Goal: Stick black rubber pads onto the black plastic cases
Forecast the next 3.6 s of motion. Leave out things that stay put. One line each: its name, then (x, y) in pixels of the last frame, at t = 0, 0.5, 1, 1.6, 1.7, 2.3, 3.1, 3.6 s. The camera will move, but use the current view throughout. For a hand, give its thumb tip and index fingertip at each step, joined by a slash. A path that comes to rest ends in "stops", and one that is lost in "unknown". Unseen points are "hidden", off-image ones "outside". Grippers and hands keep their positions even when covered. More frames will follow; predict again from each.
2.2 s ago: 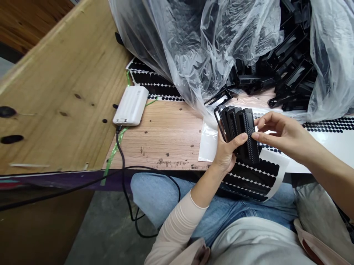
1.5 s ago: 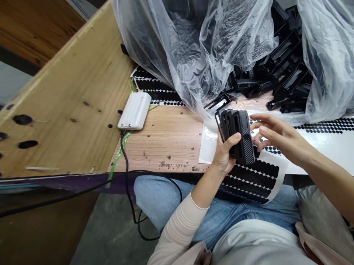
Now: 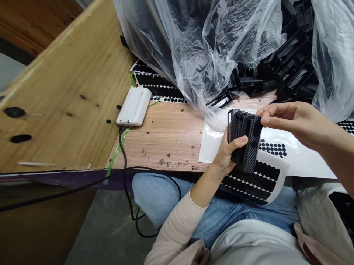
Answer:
stack of black plastic cases: (244, 137) (245, 137) (245, 137) (244, 137) (244, 137) (242, 142) outside outside
left hand: (249, 137)/(243, 125) (249, 137)/(243, 125) (248, 136)/(243, 125) (248, 137)/(243, 125) (249, 137)/(244, 125) (257, 143)/(244, 118) (267, 141)/(261, 133) (264, 142)/(259, 135)
right hand: (260, 121)/(261, 125) (260, 119)/(259, 123) (260, 121)/(260, 125) (256, 123)/(260, 126) (258, 124)/(260, 126) (251, 122)/(247, 108) outside outside

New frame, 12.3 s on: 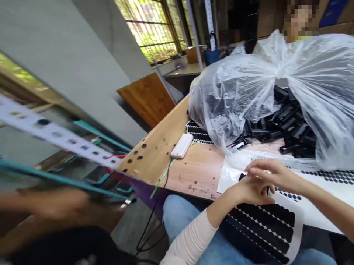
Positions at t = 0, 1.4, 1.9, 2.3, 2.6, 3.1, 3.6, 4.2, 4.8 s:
black plastic case: hidden (258, 175) (251, 169) (253, 169) (253, 170) (253, 170) (253, 171) (254, 171) (256, 173)
small round black rubber pad: hidden hidden (310, 169) (275, 172) (256, 168) (254, 168) (255, 170) hidden hidden
oblong black rubber pad: hidden hidden hidden hidden hidden hidden hidden (270, 189) (261, 162)
left hand: (274, 202)/(270, 192) (266, 178)/(263, 179) (252, 166)/(257, 168) (252, 165)/(259, 167) (252, 165)/(260, 168) (251, 165)/(260, 166) (253, 166)/(260, 169) (255, 167)/(259, 164) (258, 171)/(260, 163)
right hand: (249, 169)/(245, 175) (264, 176)/(265, 179) (308, 170)/(309, 173) (273, 170)/(279, 175) (253, 169)/(259, 173) (250, 167)/(258, 174) (252, 169)/(259, 171) (273, 188)/(274, 190) (261, 159)/(265, 163)

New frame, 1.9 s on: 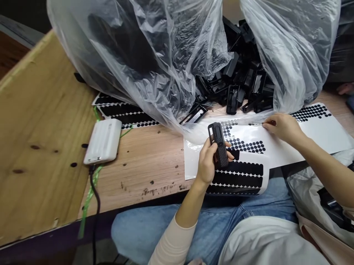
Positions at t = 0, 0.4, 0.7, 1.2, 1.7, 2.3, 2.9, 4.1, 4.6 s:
small round black rubber pad: (265, 123) (242, 139) (223, 142) (221, 143) (223, 144) hidden hidden hidden hidden
oblong black rubber pad: hidden hidden hidden hidden hidden (242, 159) (227, 134) (226, 136) hidden
left hand: (218, 141)/(223, 141) (217, 140)/(226, 138) (218, 140)/(227, 139) (217, 141)/(226, 136) (220, 141)/(227, 140) (222, 142)/(224, 135) (226, 145)/(225, 133) stops
right hand: (264, 125)/(264, 127) (241, 138)/(246, 140) (220, 146)/(227, 146) (216, 145)/(226, 148) (220, 145)/(227, 143) (244, 157)/(246, 159) (227, 130)/(232, 132) (228, 131)/(230, 133) (223, 130)/(223, 114)

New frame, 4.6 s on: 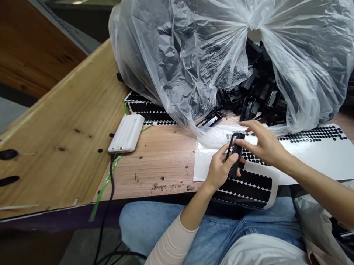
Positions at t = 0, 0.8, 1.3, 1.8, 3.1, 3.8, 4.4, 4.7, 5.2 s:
black plastic case: (235, 154) (224, 145) (221, 146) (222, 146) (221, 145) (227, 146) stops
black plastic case: (248, 110) (243, 143) (231, 149) (232, 149) (231, 149) (234, 153) stops
left hand: (239, 151)/(237, 142) (228, 144)/(232, 142) (235, 148)/(229, 145) (231, 145)/(230, 144) (232, 145)/(230, 144) (232, 148)/(230, 140) stops
right hand: (237, 138)/(238, 122) (250, 150)/(246, 155) (262, 138)/(259, 139) (254, 140)/(261, 140) (238, 145)/(244, 142) (248, 138)/(251, 140) (242, 139)/(246, 141) stops

